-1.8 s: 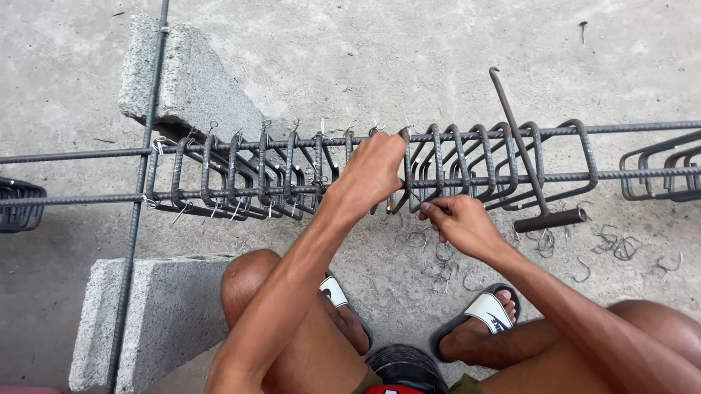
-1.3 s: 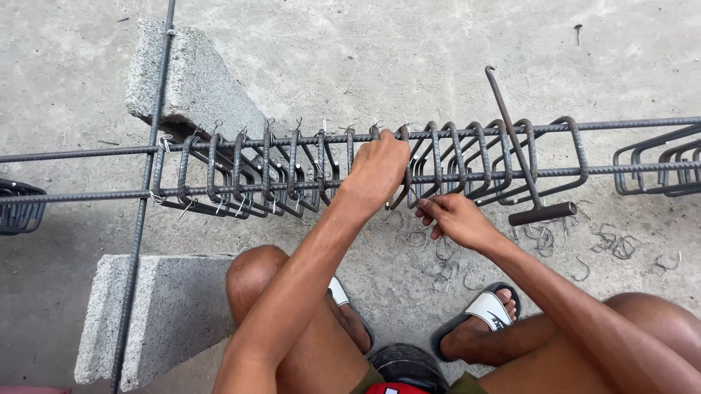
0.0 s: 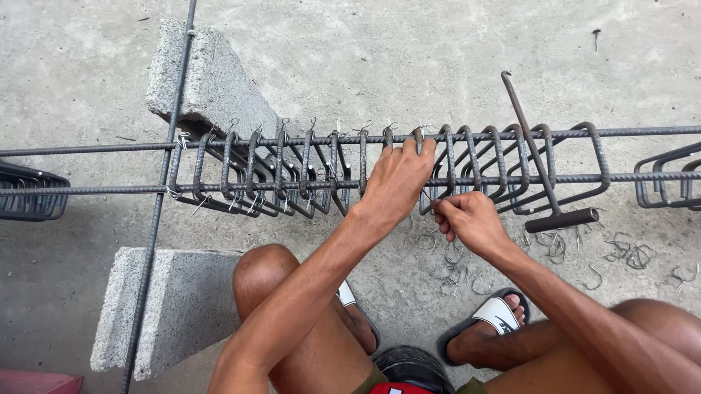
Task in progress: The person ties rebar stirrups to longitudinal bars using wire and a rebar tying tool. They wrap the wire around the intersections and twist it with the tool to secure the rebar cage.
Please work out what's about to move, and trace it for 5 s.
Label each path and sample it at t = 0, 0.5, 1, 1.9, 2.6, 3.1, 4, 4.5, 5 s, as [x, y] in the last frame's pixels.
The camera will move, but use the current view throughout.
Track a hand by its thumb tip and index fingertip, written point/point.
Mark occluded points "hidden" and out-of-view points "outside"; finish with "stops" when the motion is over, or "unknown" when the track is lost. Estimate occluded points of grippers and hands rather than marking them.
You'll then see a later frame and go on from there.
T-handled steel rebar tying hook: [536, 155] [536, 155] [536, 155] [528, 158] [531, 157] [532, 156] [483, 291] [437, 292] [433, 290]
left hand: [405, 168]/[424, 144] [420, 196]/[435, 177] [420, 186]/[416, 178] [416, 186]/[419, 183] [422, 174]/[414, 147] [428, 177]/[421, 166] [436, 182]/[430, 173] stops
right hand: [436, 206]/[435, 226] [441, 188]/[437, 210] [439, 195]/[440, 218] [538, 179]/[545, 165] [540, 189]/[553, 161] [546, 183]/[554, 166] [493, 346]/[466, 314] [439, 337]/[422, 311] [438, 332]/[420, 305]

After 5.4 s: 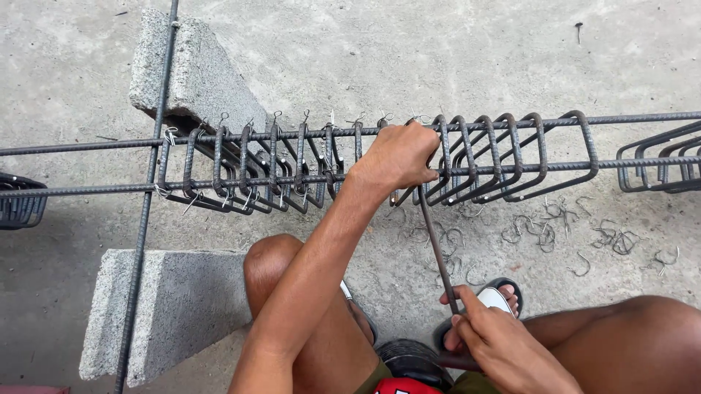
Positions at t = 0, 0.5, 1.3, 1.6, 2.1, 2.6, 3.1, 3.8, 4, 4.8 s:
T-handled steel rebar tying hook: [445, 276] [450, 274] [453, 271] [454, 269] [482, 268] [473, 273] [468, 277] [489, 268] [509, 252] [473, 273]
left hand: [427, 176]/[421, 165] [428, 186]/[415, 174] [437, 174]/[422, 175] [434, 174]/[419, 175] [426, 171]/[419, 168] [421, 165]/[419, 167] [411, 164]/[417, 159] [418, 170]/[418, 173] [418, 167]/[421, 172] [416, 164]/[419, 165]
right hand: [465, 320]/[445, 307] [464, 321]/[458, 296] [458, 309]/[465, 297] [463, 307]/[472, 286] [496, 300]/[502, 267] [485, 318]/[491, 285] [490, 312]/[480, 293] [510, 304]/[518, 301] [564, 306]/[556, 281] [477, 322]/[479, 278]

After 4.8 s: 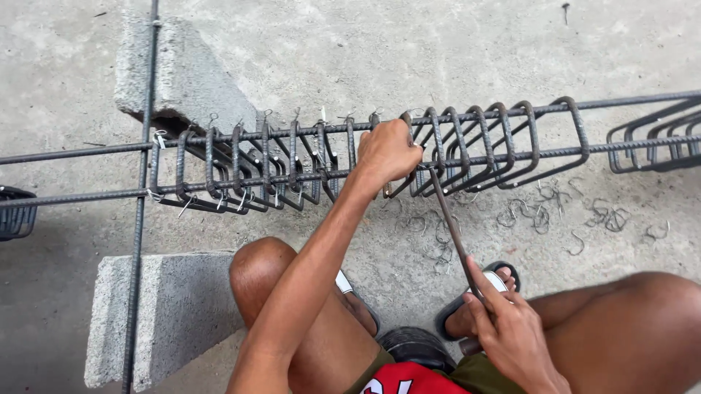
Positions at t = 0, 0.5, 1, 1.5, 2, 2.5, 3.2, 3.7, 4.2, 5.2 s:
T-handled steel rebar tying hook: [463, 257] [451, 260] [480, 250] [492, 242] [496, 229] [487, 234] [485, 238] [493, 240] [477, 175] [425, 178]
left hand: [403, 154]/[406, 154] [399, 154]/[401, 157] [407, 153]/[402, 155] [414, 155]/[406, 149] [409, 152]/[399, 157] [421, 168]/[402, 161] [409, 165]/[407, 151] [417, 148]/[405, 150] [413, 155]/[404, 159] [407, 146]/[399, 152]
right hand: [469, 305]/[469, 262] [457, 302]/[455, 262] [504, 295]/[492, 247] [499, 274]/[507, 241] [548, 247]/[529, 229] [519, 254]/[515, 242] [507, 264]/[507, 253] [515, 277]/[500, 273] [487, 201]/[478, 174] [429, 207]/[431, 172]

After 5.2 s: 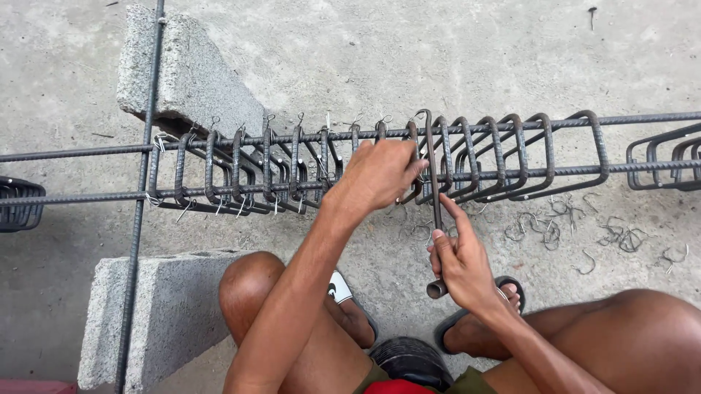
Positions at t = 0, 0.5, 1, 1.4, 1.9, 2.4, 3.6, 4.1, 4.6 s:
T-handled steel rebar tying hook: [435, 199] [460, 185] [454, 179] [461, 180] [458, 184] [461, 183] [385, 208] [406, 198] [405, 203]
left hand: [417, 165]/[408, 169] [384, 179]/[378, 149] [387, 184]/[379, 174] [376, 209]/[392, 166] [386, 206]/[391, 171] [348, 163]/[356, 127] [335, 137]/[337, 122] [340, 133]/[340, 124] [343, 134]/[341, 126]
right hand: [437, 231]/[441, 193] [458, 227]/[468, 188] [457, 218]/[462, 178] [465, 218]/[467, 179] [463, 221]/[465, 182] [465, 220]/[467, 184] [387, 249]/[391, 211] [405, 242]/[412, 202] [402, 242]/[412, 206]

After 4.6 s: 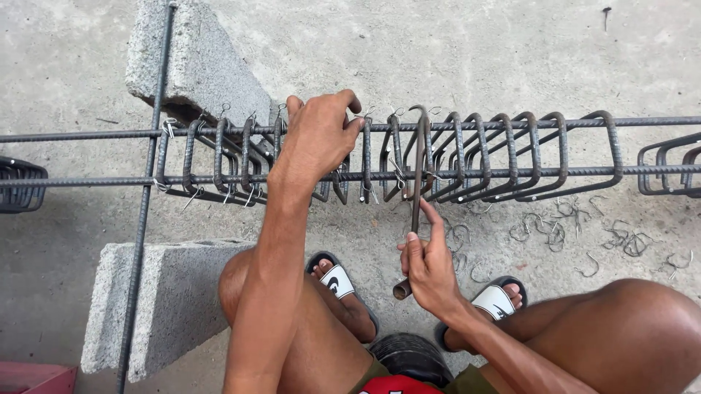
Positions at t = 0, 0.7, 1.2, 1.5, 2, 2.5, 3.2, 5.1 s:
T-handled steel rebar tying hook: [417, 197] [412, 192] [464, 172] [511, 185] [513, 266] [495, 264] [482, 278] [551, 167]
short piece of tie wire: [433, 175] [433, 175] [433, 175] [441, 174] [454, 172] [453, 168] [445, 171] [445, 171]
left hand: [359, 125]/[357, 116] [357, 126]/[357, 117] [393, 117]/[387, 110] [464, 168]/[447, 138] [449, 165]/[440, 166] [450, 160]/[439, 162] [451, 162]/[433, 164] unknown
right hand: [413, 235]/[424, 200] [404, 231]/[416, 197] [449, 216]/[467, 178] [502, 230]/[522, 184] [525, 319]/[525, 272] [503, 314]/[505, 272] [481, 324]/[484, 287] [555, 204]/[560, 179]

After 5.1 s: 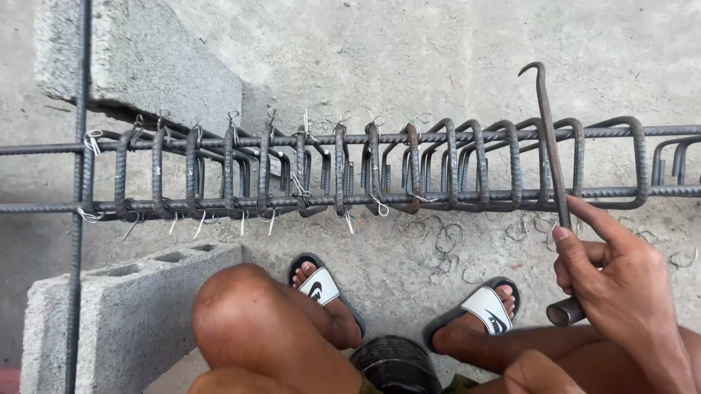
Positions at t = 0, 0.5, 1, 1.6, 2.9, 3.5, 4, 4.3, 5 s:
T-handled steel rebar tying hook: [558, 186] [553, 182] [546, 175] [523, 206] [521, 293] [519, 292] [524, 295] [520, 295] [509, 292]
right hand: [559, 235]/[568, 200] [556, 234]/[564, 201] [548, 230]/[557, 197] [530, 259]/[536, 220] [557, 359]/[540, 314] [542, 345]/[534, 301] [546, 346]/[536, 301] [539, 344]/[532, 299] [534, 330]/[525, 296]

